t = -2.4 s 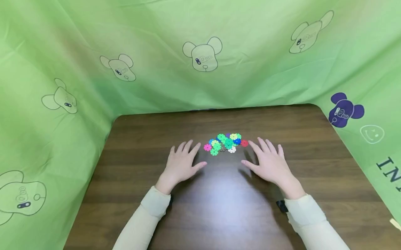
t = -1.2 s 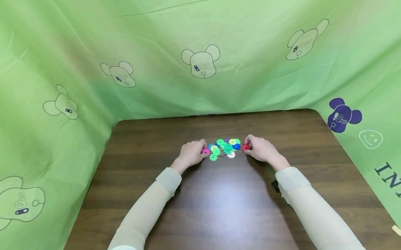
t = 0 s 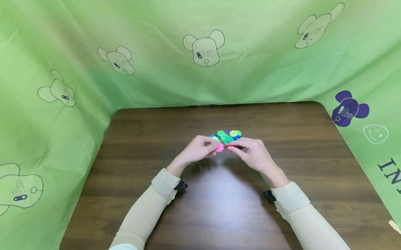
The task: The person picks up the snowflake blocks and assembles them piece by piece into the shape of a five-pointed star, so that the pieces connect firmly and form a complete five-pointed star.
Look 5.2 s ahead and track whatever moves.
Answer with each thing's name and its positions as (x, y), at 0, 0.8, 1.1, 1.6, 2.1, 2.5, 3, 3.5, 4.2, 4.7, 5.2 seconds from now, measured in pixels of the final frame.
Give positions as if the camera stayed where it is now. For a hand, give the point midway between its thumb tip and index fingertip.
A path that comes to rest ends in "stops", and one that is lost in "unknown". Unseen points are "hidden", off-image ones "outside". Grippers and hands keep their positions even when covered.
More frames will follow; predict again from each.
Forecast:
pink snowflake block: (220, 147) (220, 153) (222, 149) (215, 144) (211, 142) (211, 142) (212, 140) (213, 139) (215, 142) (214, 141) (214, 155)
red snowflake block: (229, 146) (225, 151) (226, 147) (220, 142) (217, 140) (218, 140) (218, 138) (219, 137) (221, 138) (220, 139) (220, 155)
dark green snowflake block: (228, 139) (228, 139) (228, 139) (228, 139) (228, 139) (229, 139) (228, 136) (223, 141) (220, 143) (218, 144) (218, 160)
left hand: (229, 150) (230, 154) (231, 149) (225, 143) (221, 141) (221, 141) (221, 141) (223, 140) (225, 141) (224, 142) (222, 156)
right hand: (238, 149) (235, 154) (236, 149) (241, 139) (239, 138) (240, 140) (239, 138) (235, 144) (230, 145) (231, 144) (246, 134)

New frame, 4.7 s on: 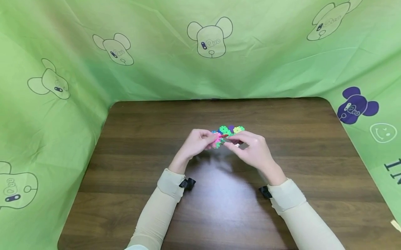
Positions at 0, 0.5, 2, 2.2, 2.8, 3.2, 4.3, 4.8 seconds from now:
pink snowflake block: (217, 138) (218, 152) (212, 160) stops
red snowflake block: (224, 136) (224, 153) (218, 162) stops
dark green snowflake block: (222, 141) (221, 158) (213, 167) stops
light green snowflake block: hidden (219, 139) (219, 139) (220, 140) (219, 141) (221, 138) (228, 142) (228, 144)
yellow snowflake block: (237, 129) (237, 130) (237, 130) (237, 131) (237, 134) (237, 135) (233, 140) (232, 143)
left hand: (228, 140) (226, 154) (224, 139) (228, 136) (230, 142) (231, 136) (236, 143) (235, 146)
right hand: (236, 142) (251, 131) (248, 130) (247, 131) (248, 134) (248, 136) (245, 143) (244, 146)

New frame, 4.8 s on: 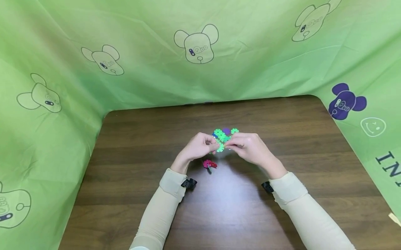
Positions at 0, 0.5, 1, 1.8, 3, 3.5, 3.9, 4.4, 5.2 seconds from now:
light green snowflake block: (221, 147) (216, 142) (211, 138) (212, 138) (217, 139) (218, 139) (210, 140) (196, 154) (193, 157)
yellow snowflake block: (226, 145) (221, 138) (216, 134) (218, 133) (222, 135) (222, 135) (215, 139) (201, 153) (199, 156)
dark blue snowflake block: (235, 138) (235, 138) (236, 135) (232, 136) (222, 140) (222, 140) (216, 143) (200, 159) (196, 162)
left hand: (228, 148) (224, 143) (219, 138) (221, 137) (225, 140) (226, 140) (219, 143) (204, 155) (204, 144)
right hand: (236, 148) (237, 135) (246, 135) (243, 137) (234, 142) (234, 142) (235, 139) (245, 134) (243, 138)

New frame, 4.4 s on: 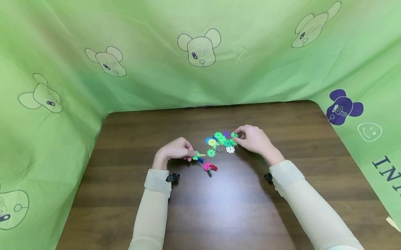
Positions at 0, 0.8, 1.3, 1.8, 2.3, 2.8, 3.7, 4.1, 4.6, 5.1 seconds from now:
yellow snowflake block: (212, 142) (212, 142) (212, 142) (216, 142) (216, 144) (219, 138) (218, 143) (217, 143) (213, 141) (213, 140)
dark green snowflake block: (229, 143) (229, 143) (230, 142) (232, 141) (230, 140) (228, 138) (225, 141) (223, 141) (219, 140) (220, 140)
left hand: (204, 157) (204, 146) (224, 142) (226, 142) (227, 142) (229, 139) (228, 143) (227, 141) (223, 139) (224, 140)
right hand: (244, 136) (242, 140) (241, 142) (244, 143) (241, 141) (240, 141) (237, 143) (237, 142) (241, 147) (242, 148)

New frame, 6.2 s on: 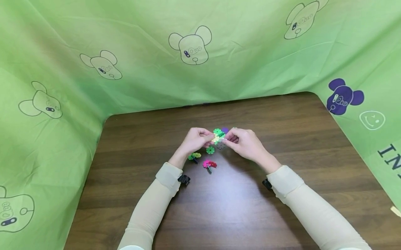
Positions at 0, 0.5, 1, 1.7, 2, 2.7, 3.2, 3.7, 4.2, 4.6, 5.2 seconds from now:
yellow snowflake block: (216, 139) (217, 140) (213, 142) (200, 168) (195, 170) stops
dark green snowflake block: (221, 135) (222, 136) (218, 139) (207, 170) (201, 173) (198, 171) stops
white snowflake block: (222, 140) (222, 140) (218, 144) (204, 174) (198, 177) (193, 174) stops
brown snowflake block: (221, 145) (221, 145) (221, 145) (221, 145) (221, 145) (222, 142) (224, 141) stops
light green snowflake block: (210, 150) (210, 150) (210, 150) (210, 150) (210, 150) (210, 150) (210, 150) (211, 148) (209, 146) (217, 136) (219, 138)
left hand: (225, 137) (227, 139) (222, 141) (211, 166) (206, 168) (201, 166) (213, 148) (223, 149) (223, 147) (227, 137) (228, 135)

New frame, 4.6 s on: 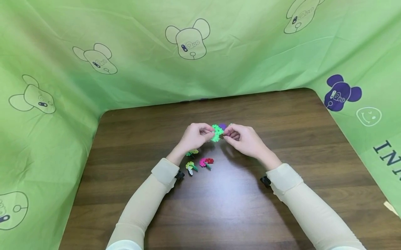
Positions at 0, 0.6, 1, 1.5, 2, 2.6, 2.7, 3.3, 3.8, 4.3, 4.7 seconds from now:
light green snowflake block: (215, 133) (216, 135) (216, 135) (215, 135) (212, 135) (212, 135) (213, 135) (216, 137) (216, 139) stops
light green snowflake block: (216, 138) (216, 138) (216, 138) (216, 138) (228, 135) (228, 136) (227, 134) (222, 132) (222, 130) (222, 130) (219, 129)

